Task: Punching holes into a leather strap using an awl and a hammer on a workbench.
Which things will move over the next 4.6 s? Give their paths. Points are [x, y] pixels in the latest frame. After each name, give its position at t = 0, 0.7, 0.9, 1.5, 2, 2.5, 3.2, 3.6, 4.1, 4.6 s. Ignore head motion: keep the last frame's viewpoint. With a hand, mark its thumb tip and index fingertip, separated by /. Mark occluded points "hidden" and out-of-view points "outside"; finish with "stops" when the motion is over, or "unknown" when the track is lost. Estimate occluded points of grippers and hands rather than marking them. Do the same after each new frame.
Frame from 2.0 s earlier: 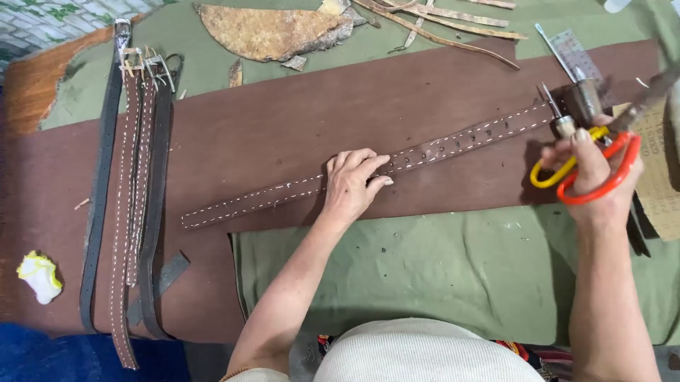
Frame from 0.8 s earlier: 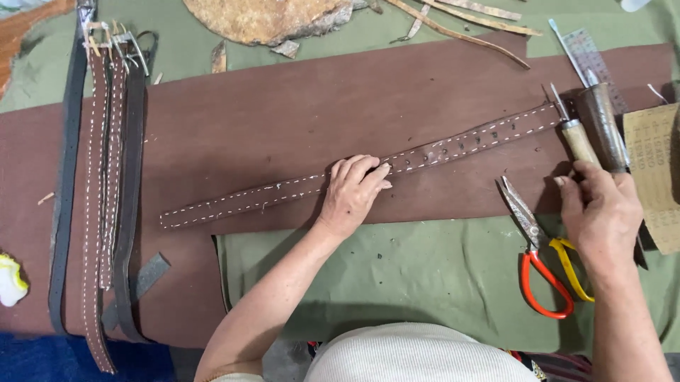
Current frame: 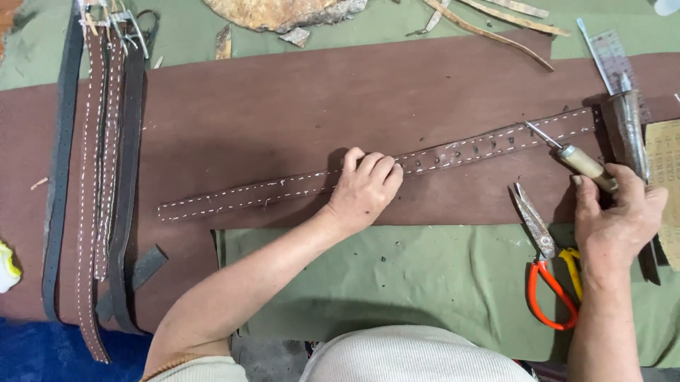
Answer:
wooden-handled awl: [578, 159] [591, 160] [601, 154] [557, 192] [443, 208] [426, 203] [422, 197] [418, 198] [408, 192] [406, 200]
brown stitched leather strap without buckle: [377, 170] [378, 171] [384, 177] [383, 182] [378, 184] [374, 186] [374, 185] [374, 182] [373, 184] [367, 183]
left hand: [384, 167]/[393, 171] [393, 168]/[392, 169] [390, 166]/[376, 167] [383, 170]/[384, 179] [386, 170]/[382, 173] [387, 169]/[382, 172] [330, 193]/[323, 185] [329, 193]/[332, 182] [327, 194]/[330, 183] [323, 192]/[322, 174]
right hand: [584, 178]/[610, 166] [587, 179]/[613, 181] [592, 178]/[618, 173] [544, 200]/[562, 191] [438, 224]/[448, 206] [430, 218]/[439, 203] [429, 213]/[437, 198] [432, 213]/[440, 198] [425, 208]/[434, 193] [426, 212]/[434, 194]

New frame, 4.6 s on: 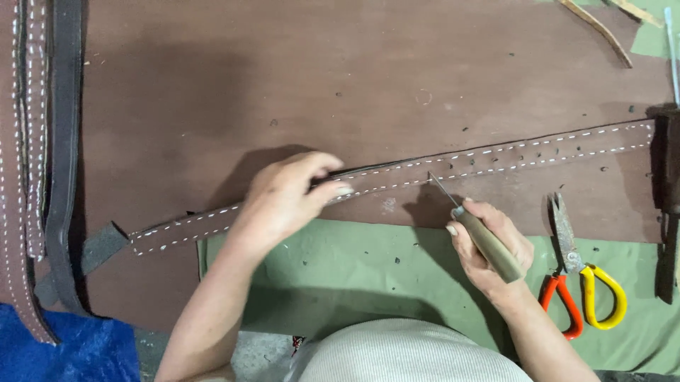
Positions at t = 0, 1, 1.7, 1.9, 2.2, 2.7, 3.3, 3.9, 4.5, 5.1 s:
wooden-handled awl: [481, 236] [551, 275] [537, 275] [536, 271] [520, 253] [507, 244] [516, 228] [519, 230] [505, 194] [457, 203]
brown stitched leather strap without buckle: [390, 176] [417, 213] [414, 208] [413, 198] [411, 193] [410, 189] [404, 189] [404, 190] [396, 191] [390, 176]
left hand: [341, 188]/[341, 163] [412, 209]/[423, 220] [435, 208]/[435, 197] [426, 194]/[428, 185] [427, 192]/[423, 182] [424, 195]/[425, 176] [414, 196]/[418, 176] [418, 196]/[416, 177] [413, 200]/[404, 172] [474, 229]/[482, 191]
right hand: [457, 219]/[471, 202] [522, 260]/[524, 247] [510, 262]/[515, 245] [506, 258]/[511, 241] [487, 241]/[498, 223] [476, 227]/[488, 212] [477, 212]/[487, 196] [489, 216]/[491, 203] [459, 194]/[471, 181] [442, 206]/[449, 207]

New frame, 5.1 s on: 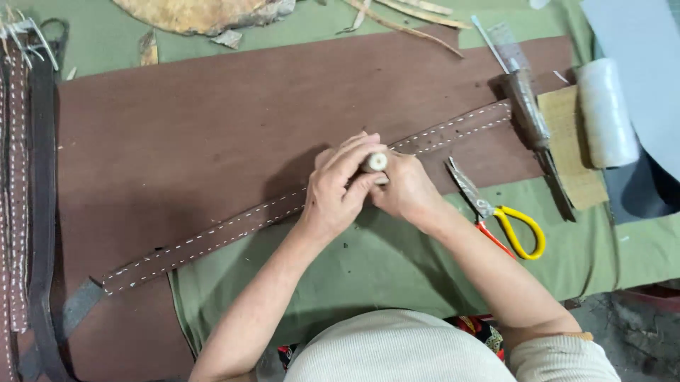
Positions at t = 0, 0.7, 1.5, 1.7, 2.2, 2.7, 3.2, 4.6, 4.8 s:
wooden-handled awl: [376, 163] [364, 159] [382, 160] [381, 166] [378, 153] [381, 156] [363, 142] [343, 142] [344, 143]
dark metal chisel-shaped hammer: [537, 136] [566, 129] [569, 179] [458, 189] [512, 176] [451, 202] [439, 194] stops
left hand: [386, 175]/[382, 144] [376, 172]/[377, 157] [387, 176]/[389, 162] [391, 177]/[386, 183] [385, 169]/[387, 146] [398, 172]/[391, 146] [393, 145]/[361, 134] [348, 150]/[335, 113] [350, 151]/[337, 114]
right hand: [373, 174]/[379, 174] [554, 138]/[579, 130] [549, 225]/[624, 163] [444, 203]/[425, 154] [489, 182]/[524, 130] [436, 212]/[441, 180] [430, 208]/[433, 175] stops

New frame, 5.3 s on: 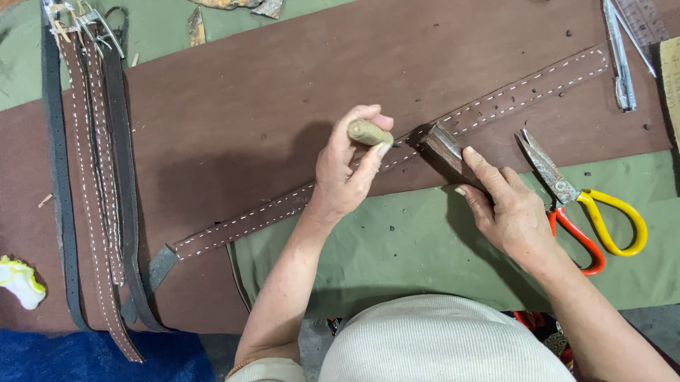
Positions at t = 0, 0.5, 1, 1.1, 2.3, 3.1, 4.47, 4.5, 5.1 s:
wooden-handled awl: [372, 135] [388, 133] [391, 141] [391, 144] [379, 139] [358, 130] [395, 132] [398, 134] [385, 138]
dark metal chisel-shaped hammer: [476, 175] [533, 137] [460, 144] [462, 161] [477, 181] [477, 180] [519, 144] [528, 145] [451, 151]
left hand: [384, 147]/[374, 109] [394, 146]/[400, 118] [396, 152]/[371, 159] [391, 153]/[381, 151] [408, 148]/[390, 119] [365, 137]/[345, 109] [409, 146]/[398, 120] [410, 147]/[399, 120] [395, 142]/[381, 141]
right hand: [465, 190]/[468, 154] [527, 174]/[558, 92] [498, 198]/[432, 143] [456, 185]/[434, 127] [469, 198]/[473, 156] [465, 194]/[469, 152] [511, 169]/[526, 110] [522, 169]/[544, 100] [442, 179]/[435, 120]

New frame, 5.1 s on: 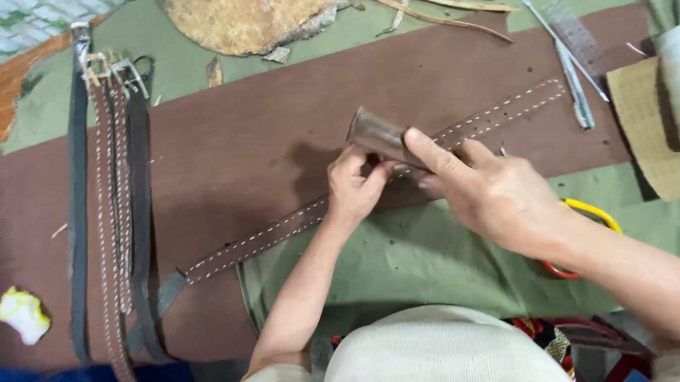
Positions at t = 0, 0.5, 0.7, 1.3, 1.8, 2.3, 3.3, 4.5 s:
wooden-handled awl: [380, 158] [393, 165] [411, 140] [432, 109] [437, 136] [384, 145] [354, 159] [366, 166]
dark metal chisel-shaped hammer: [436, 162] [462, 186] [460, 185] [463, 183] [462, 186] [452, 187] stops
left hand: [389, 161]/[377, 161] [407, 177]/[404, 149] [390, 157]/[389, 152] [423, 106]/[425, 76] [433, 154]/[445, 119] [411, 153]/[384, 137] [364, 164]/[354, 143] [381, 170]/[371, 150]
right hand: [430, 187]/[421, 138] [459, 199]/[459, 167] [459, 198]/[457, 167] [460, 199]/[459, 164] [459, 200]/[459, 165] [450, 204]/[444, 172] [453, 194]/[447, 163] [450, 196]/[446, 163]

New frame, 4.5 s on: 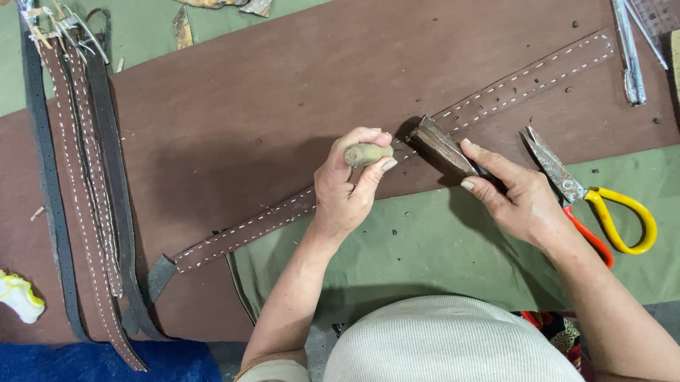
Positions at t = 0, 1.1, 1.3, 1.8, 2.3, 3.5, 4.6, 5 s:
wooden-handled awl: [369, 155] [388, 158] [396, 154] [398, 148] [383, 143] [374, 140] [377, 141] [409, 152]
dark metal chisel-shaped hammer: [474, 173] [483, 152] [507, 168] [482, 176] stops
left hand: [387, 159]/[374, 136] [402, 163]/[401, 142] [410, 167]/[407, 133] [419, 160]/[404, 129] [399, 154]/[389, 117] [385, 150]/[372, 113] [387, 153]/[379, 118] [410, 160]/[421, 134]
right hand: [468, 185]/[465, 145] [494, 189]/[478, 127] [500, 190]/[504, 134] [472, 188]/[470, 151] [472, 189]/[472, 151] stops

